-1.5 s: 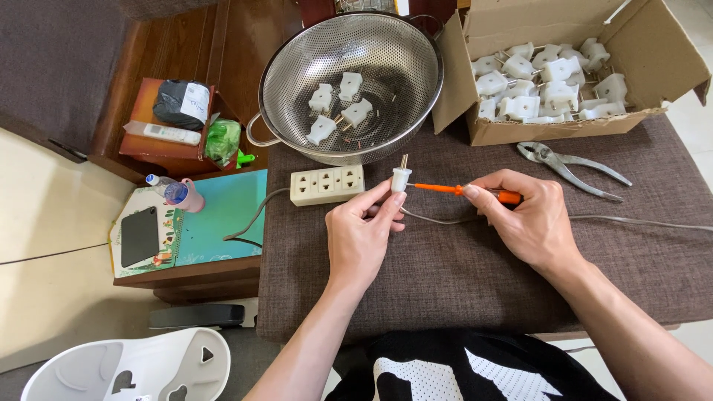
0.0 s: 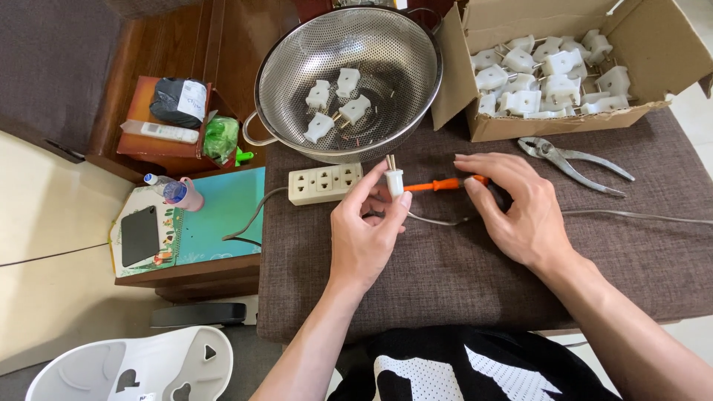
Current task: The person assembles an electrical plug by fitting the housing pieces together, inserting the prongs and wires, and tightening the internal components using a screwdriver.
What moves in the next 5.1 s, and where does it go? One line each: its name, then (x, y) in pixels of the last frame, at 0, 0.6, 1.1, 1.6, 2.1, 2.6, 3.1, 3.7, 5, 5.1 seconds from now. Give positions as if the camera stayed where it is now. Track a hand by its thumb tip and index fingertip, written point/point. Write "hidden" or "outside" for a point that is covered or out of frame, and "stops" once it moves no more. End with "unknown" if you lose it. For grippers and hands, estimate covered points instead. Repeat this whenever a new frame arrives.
white two-pin plug with grey cord: (394, 182) (392, 185) (383, 196) (399, 198) (418, 203) (433, 148) (435, 145) (401, 163) (392, 155) (392, 155)
orange screwdriver: (439, 185) (446, 125) stops
cream power strip: (325, 183) (325, 183) (325, 183) (325, 183) (325, 183) (323, 182) (375, 186) (376, 189) (368, 169) (368, 169)
left hand: (410, 197)/(389, 164) (415, 195)/(385, 181) (408, 188)/(392, 194) (372, 170)/(409, 183) (405, 193)/(399, 235) (343, 200)/(283, 169) (356, 209)/(334, 174) (356, 208)/(338, 174) (352, 193)/(333, 160) (353, 195)/(332, 160)
right hand: (470, 179)/(457, 166) (448, 205)/(450, 191) (447, 208)/(450, 192) (426, 246)/(429, 238) (412, 213)/(419, 214) (432, 149)/(437, 153) (431, 149)/(428, 140) (391, 174)/(399, 169) (424, 192)/(421, 163) (429, 190)/(424, 163)

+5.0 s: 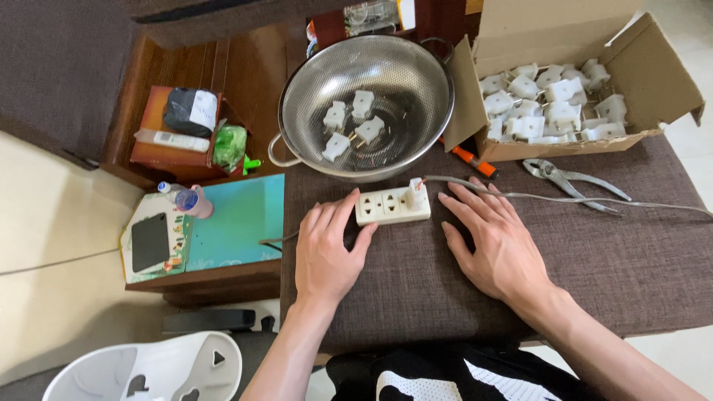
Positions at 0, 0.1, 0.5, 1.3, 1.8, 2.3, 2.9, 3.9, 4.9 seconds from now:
left hand: (374, 224)/(356, 193) (375, 226)/(356, 193) (377, 230)/(357, 197) (379, 228)/(360, 194) (380, 227)/(360, 192) (402, 259)/(390, 275) (436, 245)/(413, 265) stops
right hand: (444, 226)/(441, 197) (448, 223)/(443, 197) (471, 220)/(453, 205) (471, 223)/(452, 207) (471, 223)/(455, 208) (464, 230)/(487, 269) (456, 220)/(484, 261) stops

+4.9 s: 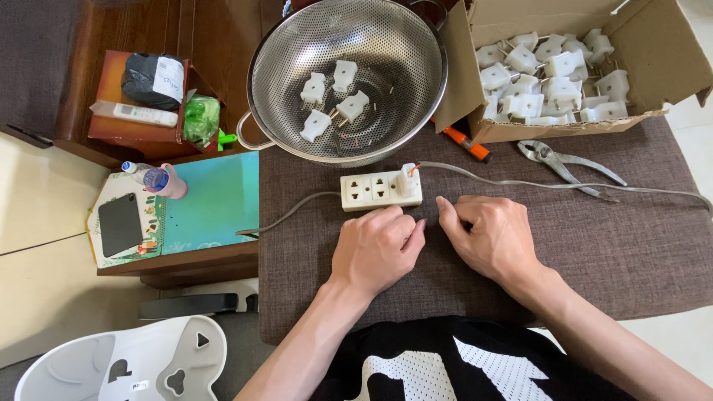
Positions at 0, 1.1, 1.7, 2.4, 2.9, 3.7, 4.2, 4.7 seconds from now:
left hand: (419, 227)/(398, 251) (387, 211)/(335, 170) (386, 212)/(343, 176) stops

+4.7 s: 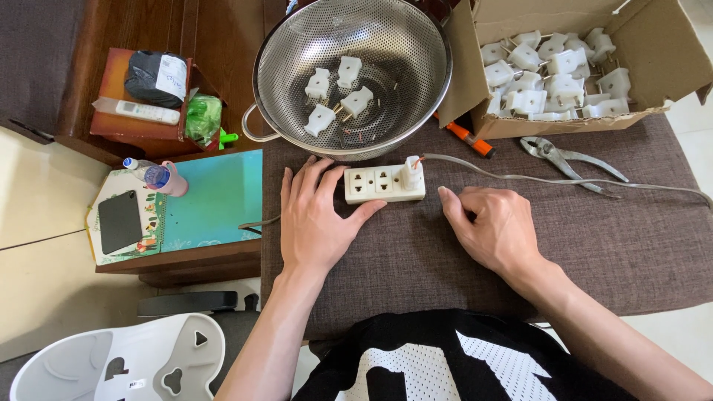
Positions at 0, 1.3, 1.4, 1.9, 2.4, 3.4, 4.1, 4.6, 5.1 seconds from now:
right hand: (445, 188)/(472, 234) (418, 203)/(428, 148) (407, 200)/(414, 147) (395, 190)/(409, 170) (406, 193)/(413, 172) (403, 187)/(414, 167) (409, 192)/(412, 167) (411, 191)/(408, 160) (409, 192)/(410, 162)

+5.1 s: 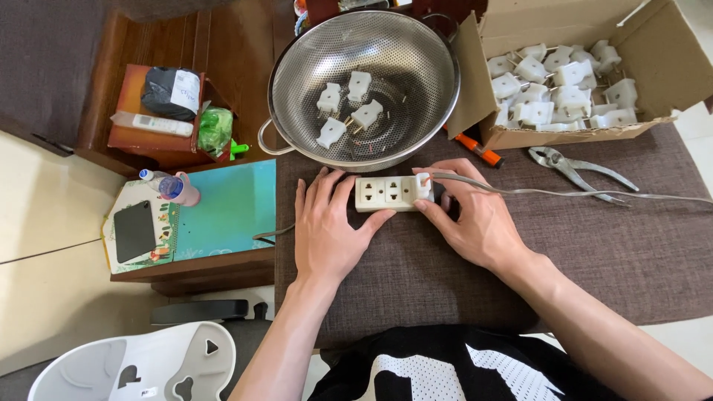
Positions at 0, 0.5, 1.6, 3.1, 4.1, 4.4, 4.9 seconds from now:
white two-pin plug with grey cord: (422, 185) (423, 185) (416, 190) (428, 172) (431, 207) (421, 207) (410, 201)
cream power strip: (393, 193) (394, 193) (387, 197) (349, 185) stops
left hand: (395, 213)/(355, 181) (397, 213)/(356, 179) (403, 219)/(357, 174) (355, 203)/(309, 163) (438, 228)/(423, 196) (423, 221)/(414, 202) (409, 213)/(412, 191)
right hand: (420, 202)/(420, 172) (421, 202)/(421, 172) (412, 204)/(413, 176) (421, 189)/(426, 157) (434, 213)/(429, 209) (430, 217)/(432, 212) (473, 255)/(464, 242)

